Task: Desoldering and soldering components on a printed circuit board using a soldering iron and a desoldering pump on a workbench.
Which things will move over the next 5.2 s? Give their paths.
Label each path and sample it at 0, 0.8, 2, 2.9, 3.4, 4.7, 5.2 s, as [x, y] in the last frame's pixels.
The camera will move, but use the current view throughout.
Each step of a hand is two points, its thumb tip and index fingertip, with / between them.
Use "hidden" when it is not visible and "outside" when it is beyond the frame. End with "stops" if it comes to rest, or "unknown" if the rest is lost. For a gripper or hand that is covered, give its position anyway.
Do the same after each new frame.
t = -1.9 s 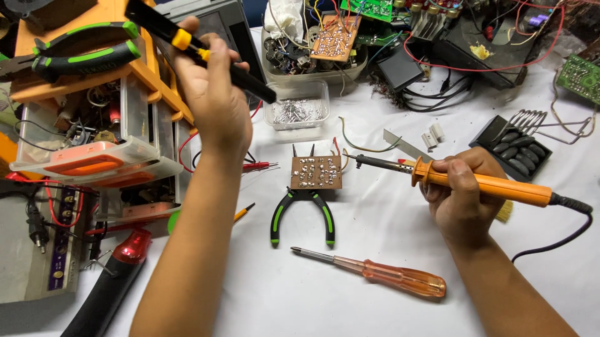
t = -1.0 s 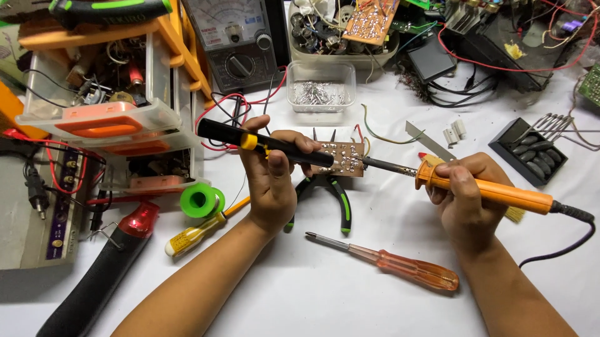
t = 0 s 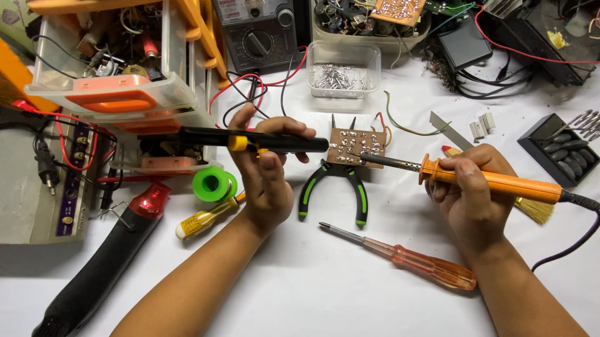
orange soldering iron: [466, 177] [451, 173] [436, 163] [436, 160] [442, 162] [435, 167] [434, 170]
left hand: [266, 157]/[252, 113] [260, 148]/[253, 117] [257, 147]/[260, 127] [262, 147]/[265, 125] stops
right hand: [463, 163]/[449, 170] [449, 162]/[436, 164] [433, 147]/[421, 156] [433, 143]/[423, 155] [437, 148]/[427, 155] [424, 154]/[418, 160] [424, 157]/[417, 164]

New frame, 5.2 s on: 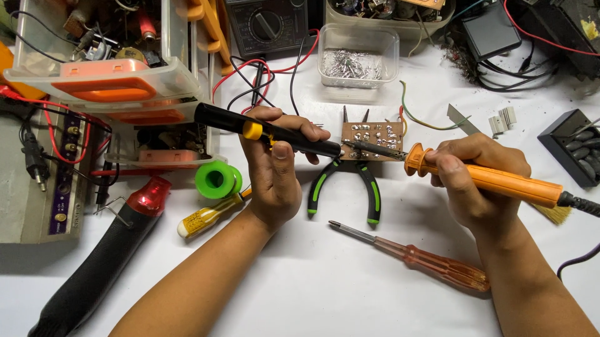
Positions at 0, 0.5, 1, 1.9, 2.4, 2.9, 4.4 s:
right hand: [447, 155]/[438, 162] [457, 154]/[449, 163] [451, 156]/[443, 165] [454, 152]/[445, 162] [441, 158]/[436, 170] [449, 142]/[450, 164] [455, 155]/[450, 170]

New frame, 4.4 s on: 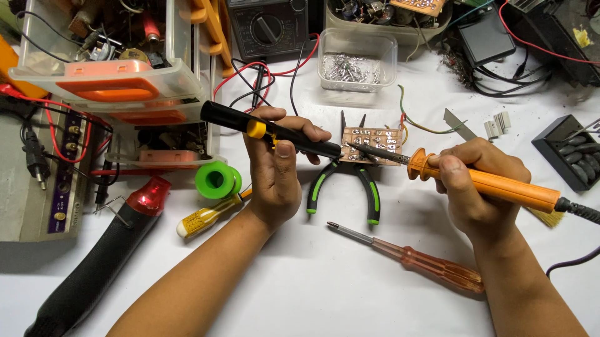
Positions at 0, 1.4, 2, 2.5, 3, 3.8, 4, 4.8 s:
black and yellow desoldering pump: [271, 131] [279, 131] [285, 133] [281, 132] [280, 124] [281, 132] [279, 129] [295, 165]
orange soldering iron: [458, 175] [455, 181] [486, 176] [524, 160] [514, 158] [512, 156] [506, 150] [561, 153]
left hand: [283, 145]/[284, 121] [290, 145]/[292, 122] [292, 147]/[297, 124] [282, 147]/[285, 114] [278, 145]/[269, 89] [278, 152]/[272, 93] [274, 149]/[272, 92] [308, 190]/[305, 134]
right hand: [452, 157]/[447, 173] [449, 168]/[438, 177] [483, 164]/[465, 170] [539, 150]/[516, 148] [530, 149]/[500, 145] [497, 147]/[502, 143] [490, 147]/[499, 134] [562, 145]/[560, 138]

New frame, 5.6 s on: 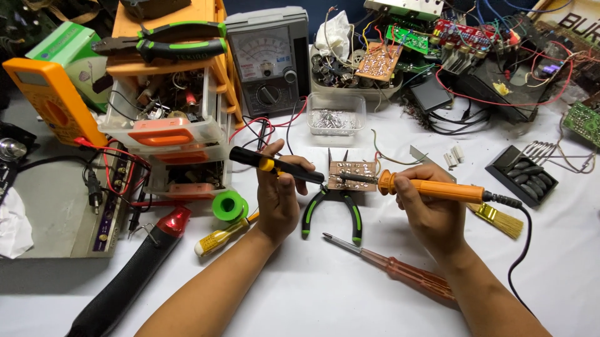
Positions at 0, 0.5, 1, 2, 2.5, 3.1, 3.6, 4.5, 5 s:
orange soldering iron: [414, 186] [407, 191] [405, 195] [405, 195] [403, 195] [404, 197] [405, 198] [411, 195] [412, 191]
right hand: [402, 176]/[399, 177] [396, 182]/[395, 181] [389, 186]/[390, 183] [391, 186]/[392, 185] [388, 185]/[389, 183] [391, 191]/[392, 190] [392, 192]/[391, 191] [399, 188]/[399, 187] [403, 182]/[403, 186]

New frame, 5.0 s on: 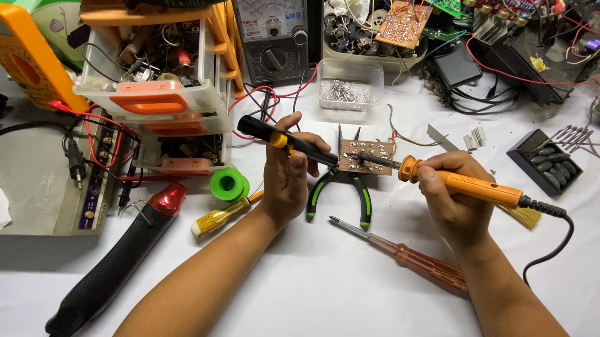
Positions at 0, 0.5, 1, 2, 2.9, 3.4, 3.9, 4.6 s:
orange soldering iron: [436, 177] [437, 178] [436, 176] [435, 173] hidden hidden outside outside

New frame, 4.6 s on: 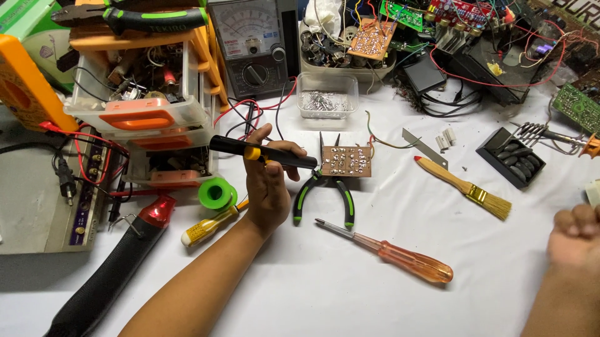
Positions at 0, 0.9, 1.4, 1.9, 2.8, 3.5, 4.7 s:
black and yellow desoldering pump: [263, 153] [256, 146] [257, 147] [261, 146] [263, 145] [240, 156] [304, 43]
small brown circuit board with short wires: [346, 161] [346, 161] [390, 150] [425, 143] [374, 160] [358, 155] [360, 156]
left hand: [273, 166]/[272, 133] [262, 159]/[260, 126] [263, 158]/[261, 128] [262, 160]/[262, 124] [263, 157]/[265, 123] [249, 173]/[250, 137] [319, 44]/[316, 47]

